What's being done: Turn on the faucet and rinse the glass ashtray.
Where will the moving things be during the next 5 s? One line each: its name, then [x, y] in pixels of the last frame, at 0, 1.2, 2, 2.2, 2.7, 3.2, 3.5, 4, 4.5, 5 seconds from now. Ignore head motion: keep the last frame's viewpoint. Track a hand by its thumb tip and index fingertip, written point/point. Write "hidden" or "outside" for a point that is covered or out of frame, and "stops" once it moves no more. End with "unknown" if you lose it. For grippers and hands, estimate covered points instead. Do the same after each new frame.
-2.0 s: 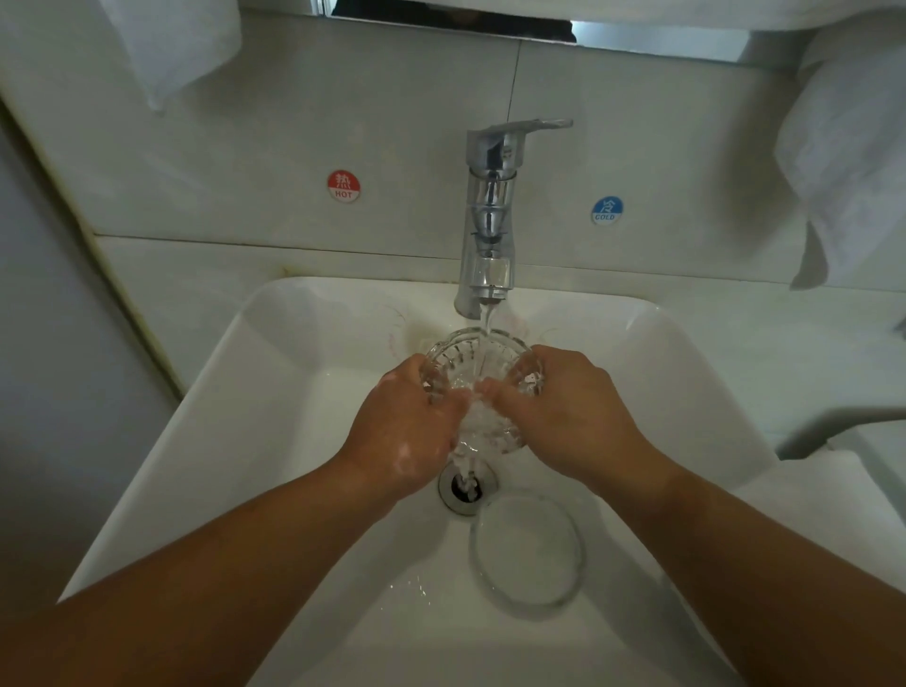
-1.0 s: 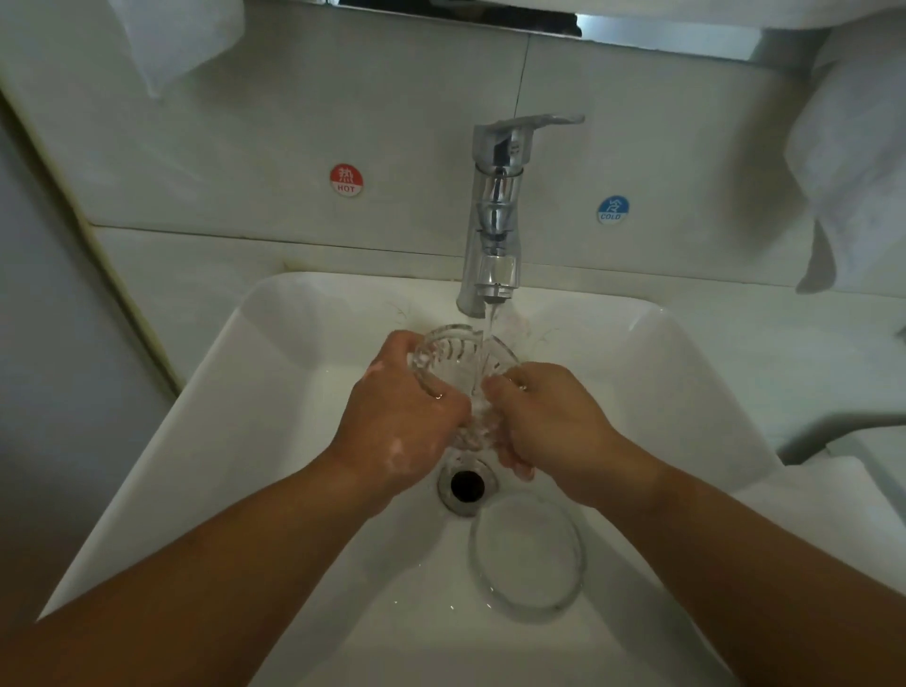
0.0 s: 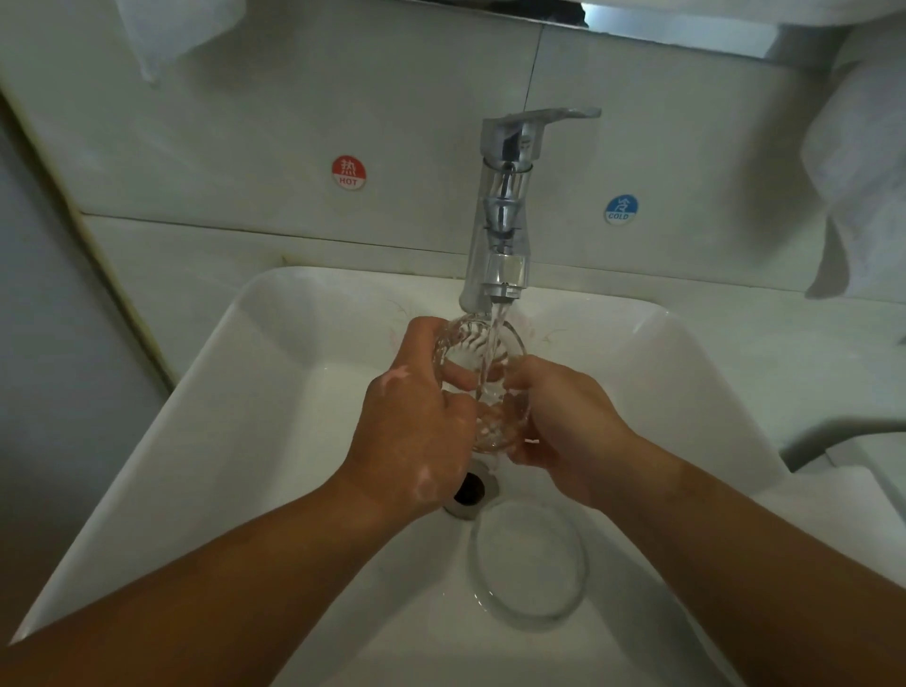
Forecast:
ribbed glass ashtray: [480, 382] [440, 366] [448, 376] [455, 380] [444, 391] [440, 372] [447, 388] [446, 353] [449, 377] [450, 372]
left hand: [464, 374]/[459, 322] [446, 379]/[443, 333] [439, 373]/[450, 325] [438, 372]/[450, 334] [449, 393]/[456, 342] [441, 362]/[430, 312] [455, 383]/[457, 338] [449, 360]/[437, 311] [441, 388]/[457, 326] [433, 396]/[459, 324]
right hand: [507, 382]/[480, 385] [480, 343]/[463, 378] [492, 363]/[481, 382] [480, 376]/[462, 374] [484, 355]/[476, 381] [486, 355]/[467, 381] [485, 352]/[479, 378] [492, 371]/[476, 394] [493, 360]/[478, 381] [498, 342]/[490, 373]

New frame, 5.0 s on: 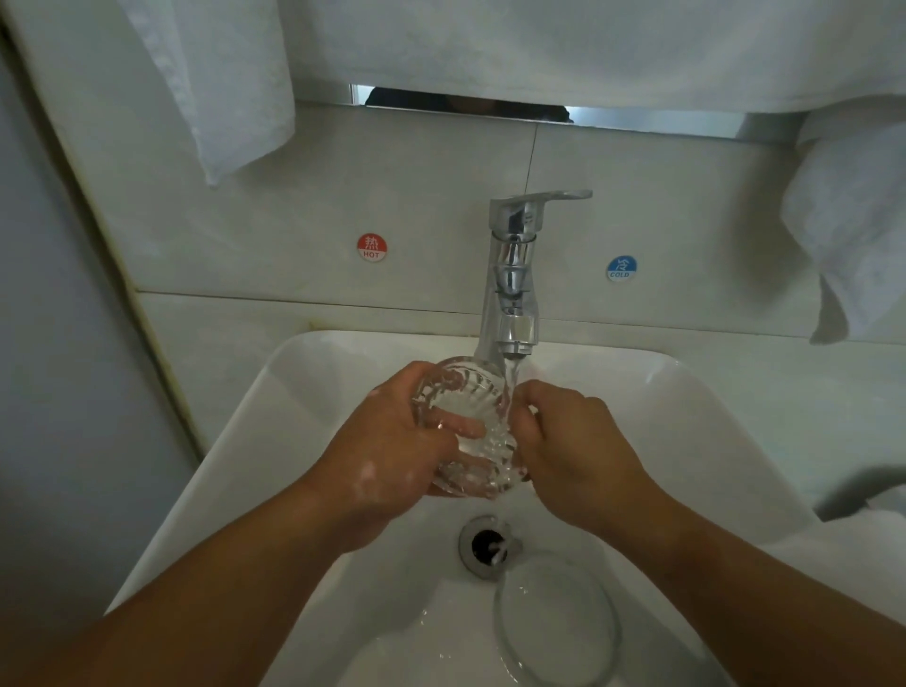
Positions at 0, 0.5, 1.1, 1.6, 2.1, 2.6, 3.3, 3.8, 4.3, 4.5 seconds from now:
ribbed glass ashtray: [469, 426] [460, 401] [494, 470] [486, 452] [498, 445] [493, 440] [495, 441] [490, 424] [473, 416] [478, 424]
left hand: [453, 450]/[476, 380] [455, 422]/[458, 361] [494, 494]/[521, 449] [446, 397]/[448, 437] [449, 443]/[452, 423] [445, 392]/[426, 436] [448, 404]/[454, 403] [467, 434]/[460, 403] [475, 428]/[457, 381] [467, 422]/[460, 385]
right hand: [513, 396]/[508, 427] [502, 414]/[484, 428] [478, 405]/[497, 447] [517, 400]/[512, 429] [531, 396]/[528, 417] [527, 386]/[517, 405] [530, 388]/[517, 406] [520, 434]/[511, 417] [514, 414]/[492, 441] [514, 437]/[489, 455]

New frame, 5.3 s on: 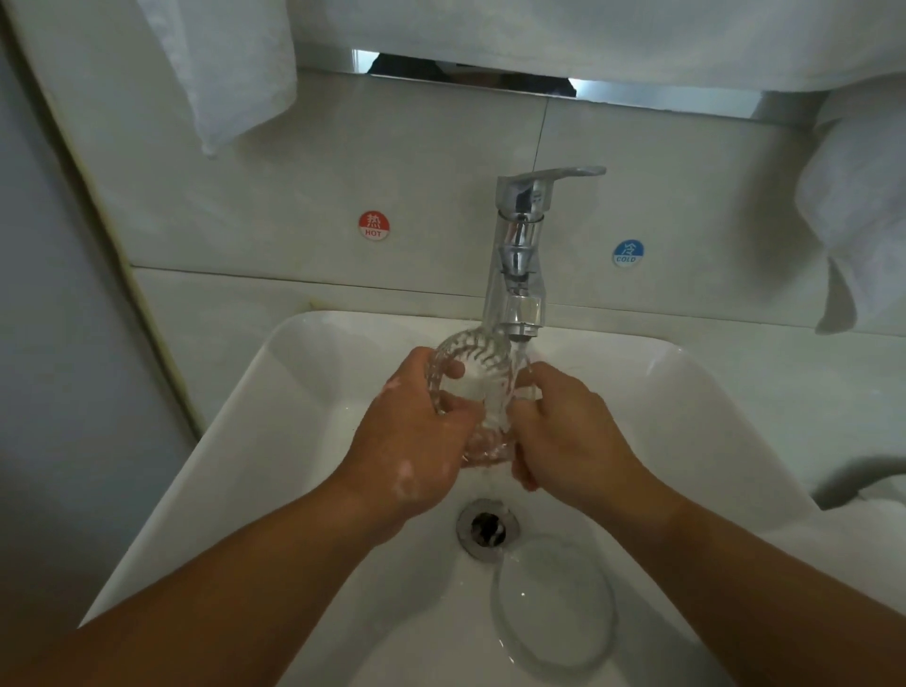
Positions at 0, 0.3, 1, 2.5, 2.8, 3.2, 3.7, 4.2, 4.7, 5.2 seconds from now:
ribbed glass ashtray: [477, 397] [469, 403] [477, 411] [482, 403] [481, 402] [482, 401] [485, 421] [482, 416] [487, 411] [505, 435]
left hand: [472, 411]/[472, 371] [474, 405]/[469, 360] [491, 414]/[487, 367] [493, 420]/[478, 369] [498, 416]/[478, 365] [496, 412]/[480, 368] [488, 434]/[493, 386] [494, 430]/[490, 376] [477, 429]/[476, 380] [481, 414]/[516, 389]
right hand: [519, 395]/[503, 412] [515, 392]/[506, 421] [501, 376]/[509, 415] [507, 393]/[497, 420] [512, 393]/[503, 413] [509, 396]/[503, 405] [506, 391]/[513, 410] [512, 389]/[512, 413] [514, 408]/[518, 420] [466, 419]/[518, 410]

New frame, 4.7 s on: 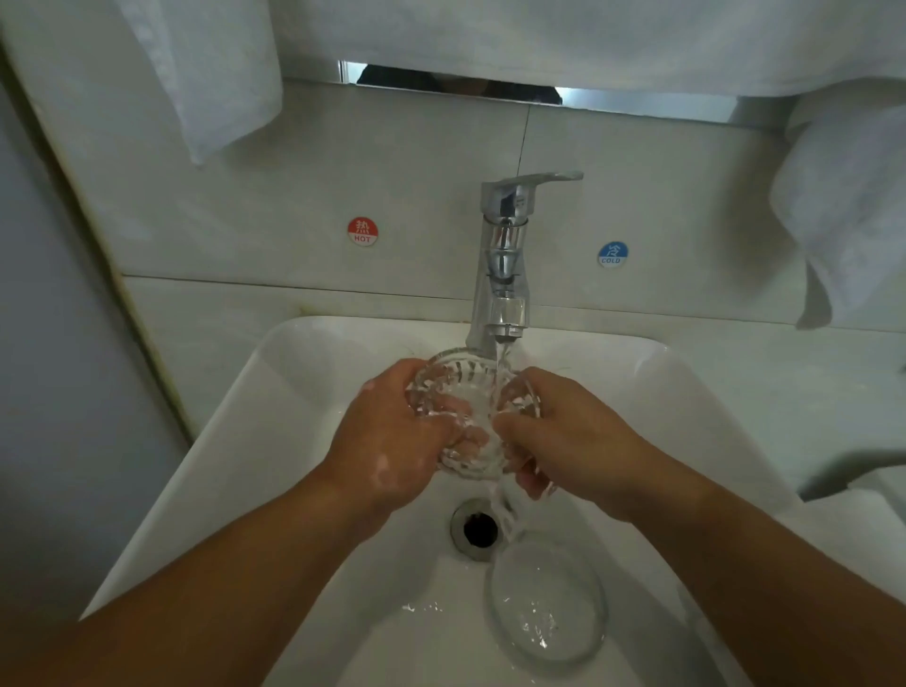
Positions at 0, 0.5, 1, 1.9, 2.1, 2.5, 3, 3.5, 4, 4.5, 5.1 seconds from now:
ribbed glass ashtray: [476, 411] [493, 434] [480, 426] [454, 399] [470, 407] [465, 410] [458, 412] [462, 433] [495, 434] [496, 440] [472, 420]
left hand: [466, 429]/[464, 381] [469, 414]/[503, 389] [460, 435]/[483, 380] [467, 408]/[456, 356] [477, 412]/[473, 365] [473, 408]/[471, 365] [476, 411]/[470, 362] [435, 365]/[464, 395] [478, 369]/[482, 416] [475, 355]/[487, 397] [430, 335]/[466, 374]
right hand: [502, 407]/[506, 420] [455, 420]/[506, 409] [459, 426]/[483, 404] [506, 400]/[490, 431] [514, 398]/[509, 417] [508, 391]/[503, 413] [509, 387]/[498, 421] [451, 467]/[449, 439] [507, 376]/[493, 400] [504, 361]/[498, 412] [481, 356]/[477, 378]

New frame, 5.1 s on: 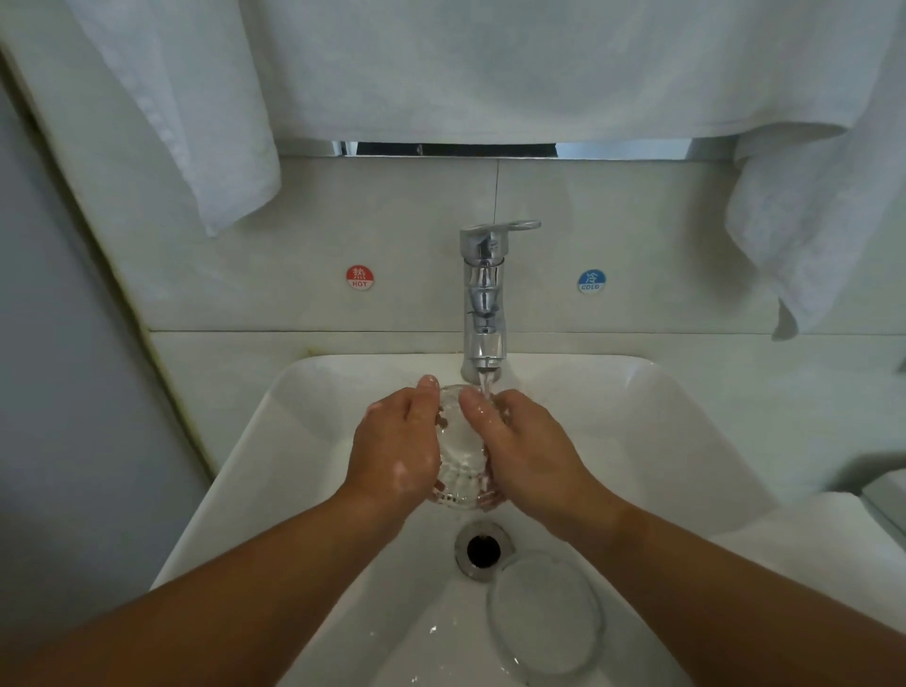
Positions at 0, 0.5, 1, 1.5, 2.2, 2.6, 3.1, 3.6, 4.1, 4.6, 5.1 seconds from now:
ribbed glass ashtray: [464, 446] [470, 428] [469, 448] [469, 455] [478, 454] [468, 456] [467, 434] [465, 437] [457, 428] [451, 426] [487, 457]
left hand: [422, 370]/[458, 403] [490, 402]/[462, 380] [482, 407]/[461, 409] [504, 447]/[470, 405] [450, 397]/[465, 440] [442, 442]/[457, 429] [470, 444]/[453, 409] [468, 443]/[462, 399] [469, 439]/[455, 405] [460, 443]/[456, 399] [465, 446]/[472, 473]
right hand: [467, 386]/[468, 406] [503, 370]/[481, 400] [488, 389]/[473, 424] [475, 382]/[462, 433] [472, 393]/[462, 428] [469, 429]/[461, 416] [506, 426]/[481, 448] [508, 416]/[496, 443] [500, 406]/[488, 445] [492, 413]/[484, 440] [512, 406]/[509, 418]

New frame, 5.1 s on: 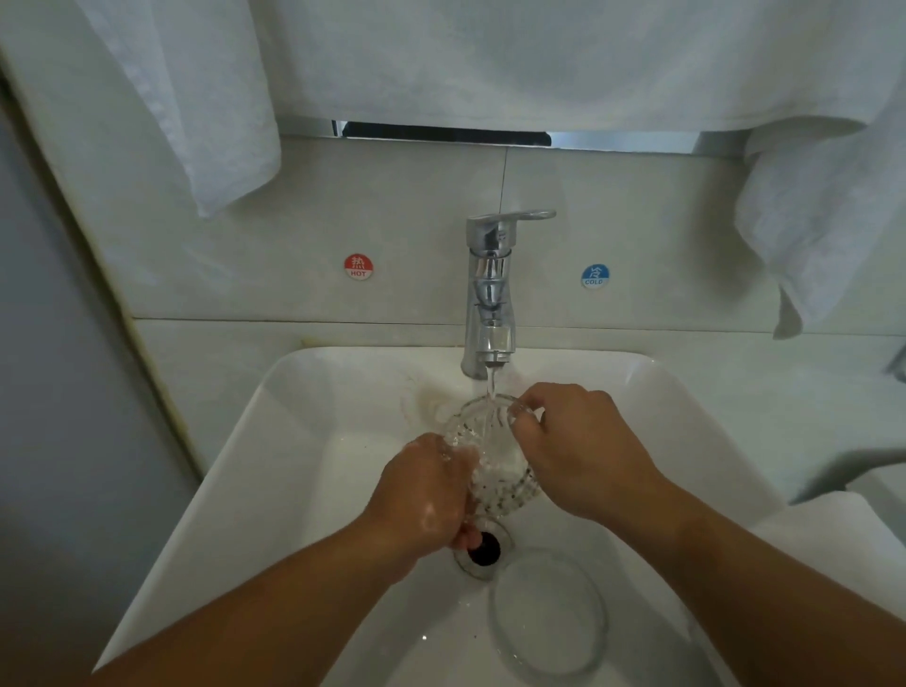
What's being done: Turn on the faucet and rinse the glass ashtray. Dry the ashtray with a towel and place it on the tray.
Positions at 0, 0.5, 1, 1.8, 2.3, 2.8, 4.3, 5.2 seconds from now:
ribbed glass ashtray: [491, 453] [476, 431] [471, 429] [480, 453] [472, 461] [425, 452] [418, 471] [769, 555]
folded white towel: [824, 571] [824, 571] [824, 571] [824, 571] [824, 571] [824, 571] [824, 571] [832, 661]
left hand: [468, 442]/[474, 469] [471, 439]/[468, 392] [474, 428]/[461, 397] [463, 429]/[466, 439] [439, 456]/[470, 420] [396, 446]/[414, 425] [410, 522]/[419, 439] outside/[788, 466]
right hand: [518, 401]/[514, 413] [473, 440]/[480, 427] [502, 431]/[488, 449] [506, 438]/[502, 464] [499, 458]/[502, 458] [458, 469]/[476, 443] [462, 478]/[466, 443] [850, 637]/[877, 522]

